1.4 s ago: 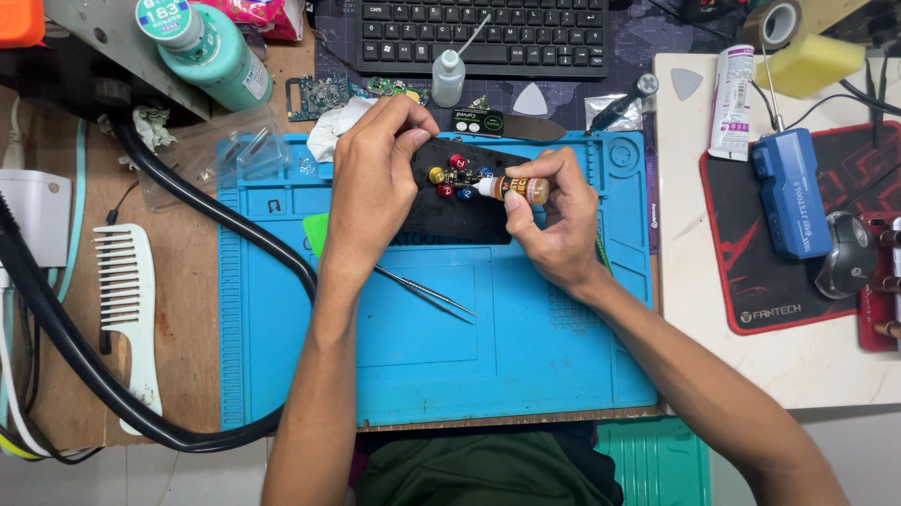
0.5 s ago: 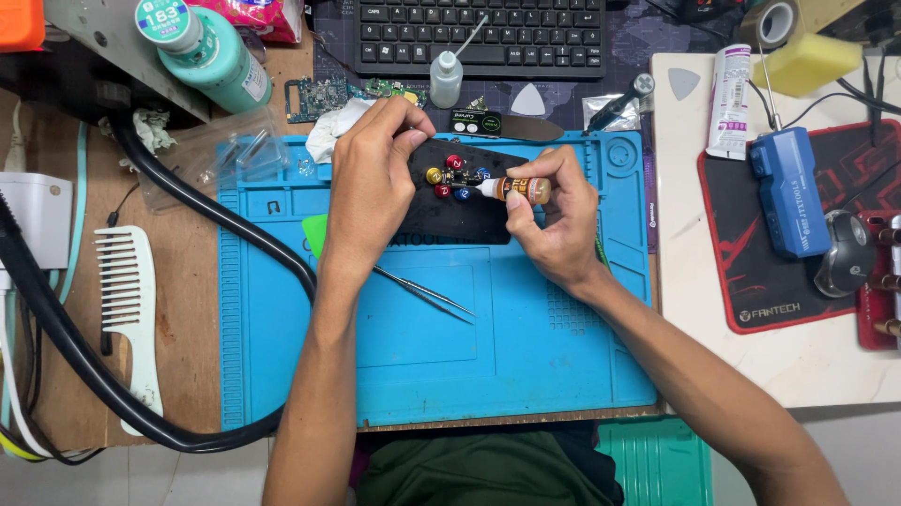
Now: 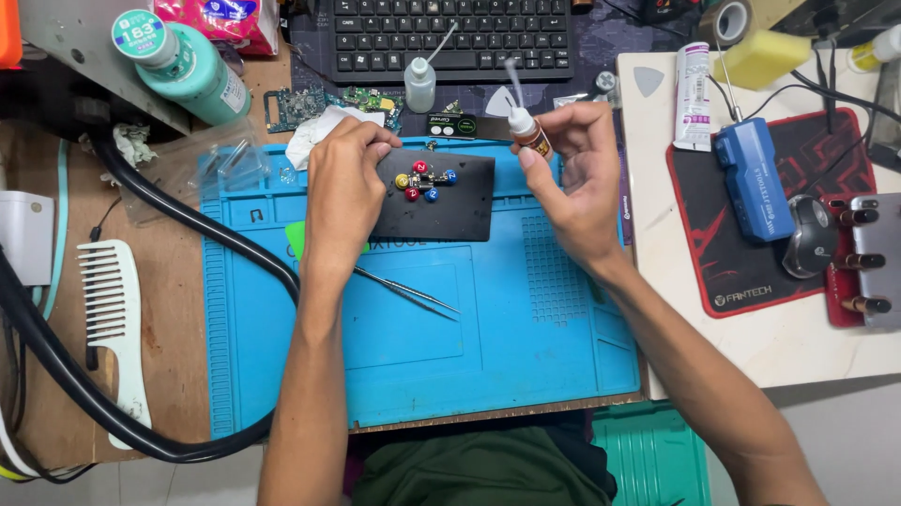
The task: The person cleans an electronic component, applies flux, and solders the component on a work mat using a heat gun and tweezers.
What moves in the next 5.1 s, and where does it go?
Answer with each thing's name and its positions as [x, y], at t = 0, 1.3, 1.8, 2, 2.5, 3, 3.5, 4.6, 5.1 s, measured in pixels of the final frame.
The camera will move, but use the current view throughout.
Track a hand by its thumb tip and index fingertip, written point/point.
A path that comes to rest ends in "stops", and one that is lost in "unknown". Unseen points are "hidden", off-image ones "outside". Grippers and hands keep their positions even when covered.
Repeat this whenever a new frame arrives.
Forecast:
small brown flux bottle with needle tip: [531, 136] hidden [519, 165] stops
black heat gun with hose: hidden outside outside outside outside outside outside [250, 361] [214, 330]
left hand: [382, 138]/[399, 147] [327, 91]/[336, 122] outside/[38, 174] outside outside/[34, 132] outside outside [115, 408]/[211, 289] [161, 262]/[197, 274]
right hand: [523, 148]/[544, 120] [505, 185]/[500, 172] [259, 233]/[287, 244] [148, 222]/[156, 214] [78, 205]/[58, 167] [144, 230]/[134, 214] [406, 133]/[376, 151] [557, 172]/[528, 171] [453, 302]/[423, 277]

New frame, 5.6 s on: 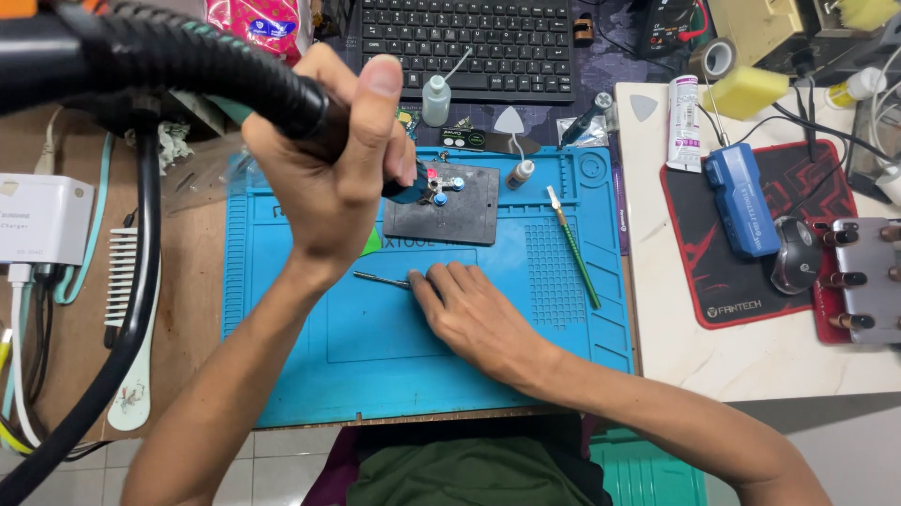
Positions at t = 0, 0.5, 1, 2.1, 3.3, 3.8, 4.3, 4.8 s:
small brown flux bottle with needle tip: [521, 173] [521, 173] [521, 173] [521, 173] [521, 173] [521, 173] [525, 148] [491, 100]
black heat gun with hose: [352, 141] [368, 104] [386, 118] [392, 126] [377, 116] [380, 117] [398, 133] [386, 126]
metal tweezers: [400, 284] [498, 238] [527, 177] [573, 216] [511, 153] [623, 162] [542, 131] [488, 77]
thin green-handled knife tool: [573, 247] [573, 247] hidden [556, 226] [590, 218] stops
left hand: [388, 66]/[359, 137] [410, 30]/[373, 101] [444, 52]/[406, 124] [453, 63]/[406, 131] [435, 50]/[391, 123] [444, 55]/[397, 127] [461, 73]/[411, 144] [448, 72]/[405, 133]
right hand: [440, 289]/[415, 269] [504, 255]/[495, 241] [506, 192]/[516, 177] [555, 250]/[577, 242] [535, 143]/[495, 152] [612, 163]/[583, 162] [507, 159]/[532, 153] [478, 111]/[500, 103]

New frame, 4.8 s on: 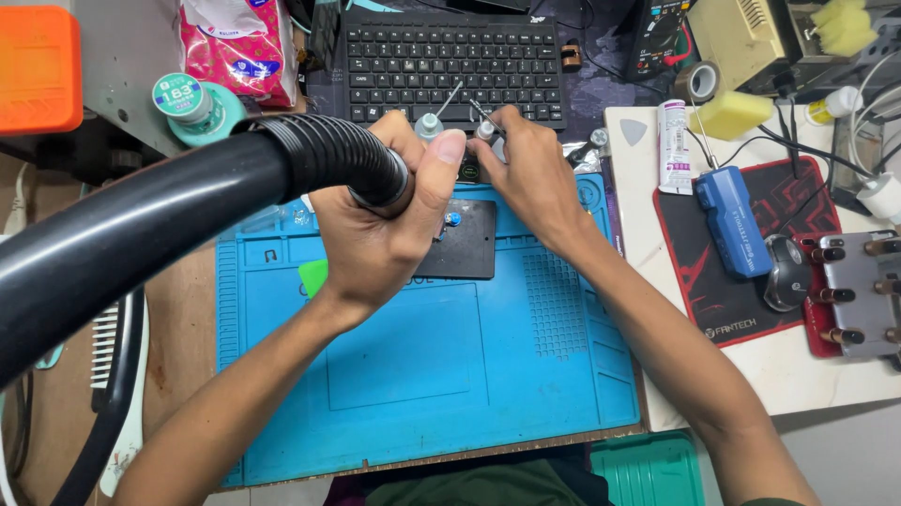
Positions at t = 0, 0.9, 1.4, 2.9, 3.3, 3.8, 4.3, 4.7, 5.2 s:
metal tweezers: [481, 112] [532, 207] [534, 210] [520, 206] stops
right hand: [472, 144]/[493, 134] [526, 203]/[510, 204] [511, 210]/[513, 196] [499, 217]/[506, 204] stops

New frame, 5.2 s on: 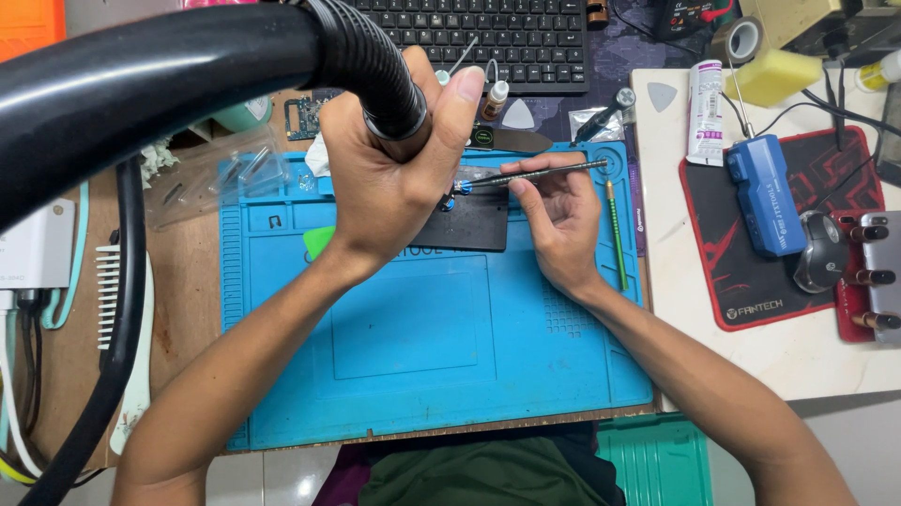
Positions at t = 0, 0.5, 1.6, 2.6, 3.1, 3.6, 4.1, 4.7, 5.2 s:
black heat gun with hose: [404, 136] [400, 137] [403, 145] [409, 153] [383, 139] [364, 138] [346, 156] [342, 164] [351, 161]
left hand: [473, 76]/[415, 157] [471, 75]/[417, 152] [471, 84]/[422, 154] [477, 94]/[420, 165] [448, 71]/[408, 150] [413, 58]/[382, 134] [365, 67]/[362, 156] [345, 79]/[346, 160] [349, 80]/[352, 155]

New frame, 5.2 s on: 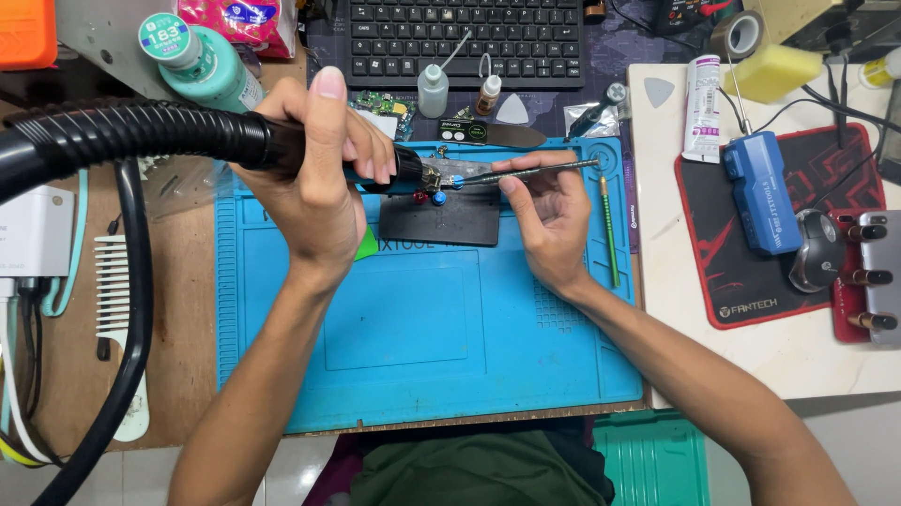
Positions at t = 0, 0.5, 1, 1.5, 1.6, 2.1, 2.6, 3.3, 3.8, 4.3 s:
black heat gun with hose: [334, 157] [313, 157] [312, 156] [316, 155] [324, 156] [329, 158] [300, 157] [318, 158] [302, 155] [323, 161]
left hand: [330, 77]/[335, 151] [303, 74]/[315, 155] [296, 82]/[313, 154] [301, 77]/[314, 152] [309, 80]/[322, 155] [319, 88]/[328, 157] [283, 74]/[299, 149] [305, 81]/[316, 154] [293, 76]/[303, 152] [314, 82]/[325, 156]

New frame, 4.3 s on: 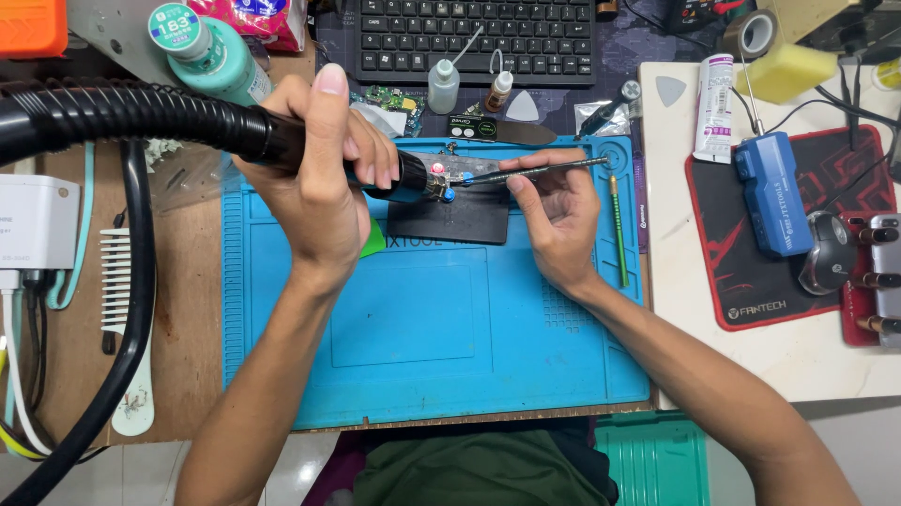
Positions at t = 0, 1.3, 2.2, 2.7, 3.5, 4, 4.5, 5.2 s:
left hand: [334, 74]/[342, 150] [334, 73]/[338, 150] [324, 71]/[328, 148] [335, 76]/[336, 155] [318, 74]/[324, 151] [321, 71]/[328, 152] [340, 82]/[346, 155] [330, 75]/[333, 157]

